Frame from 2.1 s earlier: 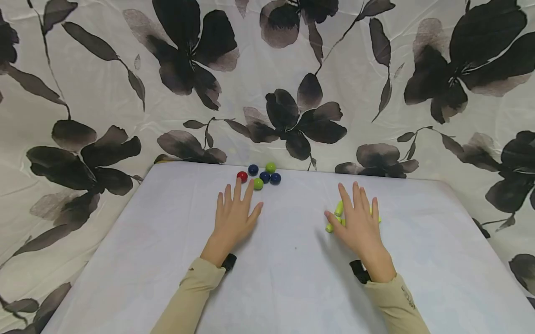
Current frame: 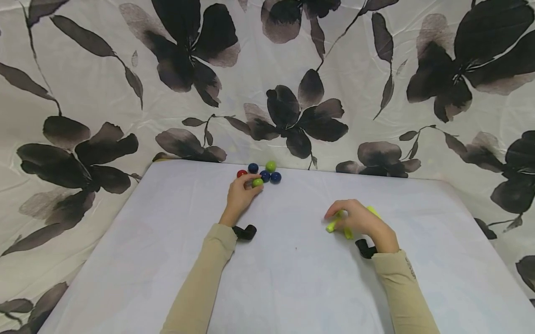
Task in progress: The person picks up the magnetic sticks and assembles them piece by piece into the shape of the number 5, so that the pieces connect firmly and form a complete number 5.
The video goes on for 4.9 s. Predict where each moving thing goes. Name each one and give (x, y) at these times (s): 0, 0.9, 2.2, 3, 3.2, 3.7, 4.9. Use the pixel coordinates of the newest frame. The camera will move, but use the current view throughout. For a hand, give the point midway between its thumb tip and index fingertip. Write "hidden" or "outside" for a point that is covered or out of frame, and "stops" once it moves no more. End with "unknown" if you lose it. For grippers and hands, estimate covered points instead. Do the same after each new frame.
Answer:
green magnetic ball: (257, 183) (262, 201) (270, 215) (280, 217) stops
yellow-green magnetic stick: (334, 225) (334, 225) (334, 218) (332, 213) (331, 212) (328, 210) (302, 201)
left hand: (254, 181) (259, 200) (268, 216) (275, 217) stops

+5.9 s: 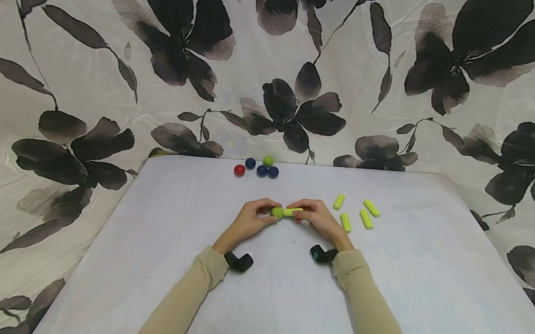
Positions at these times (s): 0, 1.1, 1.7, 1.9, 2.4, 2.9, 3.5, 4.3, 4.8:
right hand: (283, 209) (289, 210) (289, 213) (289, 213) (289, 213) (287, 213) (286, 215) (285, 178) (271, 166)

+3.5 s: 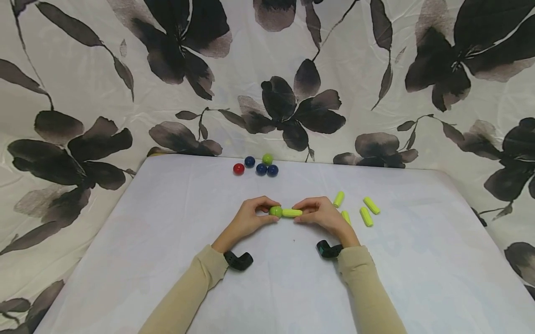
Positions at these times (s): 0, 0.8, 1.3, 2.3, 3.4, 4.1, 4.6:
dark blue magnetic ball: (273, 171) (273, 171) (273, 171) (279, 175) (310, 188) (315, 206) (314, 212)
right hand: (286, 213) (285, 176) (270, 165) (269, 176) (299, 190) (303, 205) (301, 213)

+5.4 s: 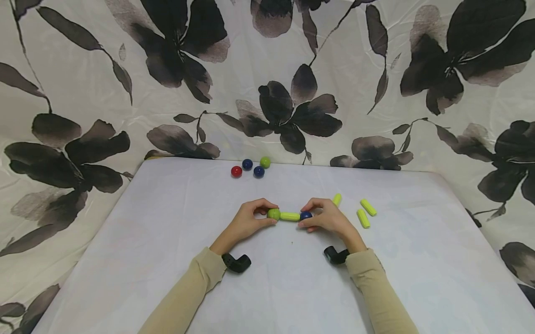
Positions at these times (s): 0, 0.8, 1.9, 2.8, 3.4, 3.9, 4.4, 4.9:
right hand: (292, 218) (292, 217) (292, 218) (292, 216) (327, 197) (334, 215) (332, 217) (328, 207)

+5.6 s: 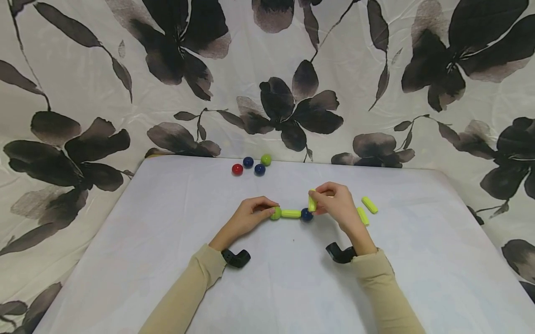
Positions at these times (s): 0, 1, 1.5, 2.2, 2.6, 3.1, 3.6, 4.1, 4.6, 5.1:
yellow-green magnetic stick: (312, 201) (274, 230) stops
right hand: (303, 193) (267, 224) (266, 222) (267, 222) (272, 218) (283, 202) (295, 203) (295, 213) (296, 212) (291, 203)

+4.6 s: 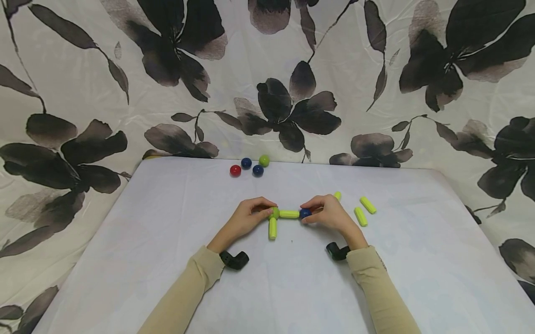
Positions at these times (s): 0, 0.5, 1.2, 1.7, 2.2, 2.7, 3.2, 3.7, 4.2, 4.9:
dark blue magnetic ball: (257, 171) (257, 171) (257, 171) (258, 171) (264, 177) (281, 177) (287, 169) (287, 173) (286, 198) (279, 238)
right hand: (294, 213) (289, 204) (263, 167) (252, 171) (255, 178) (270, 180) (276, 172) (278, 175) (278, 199) (270, 239)

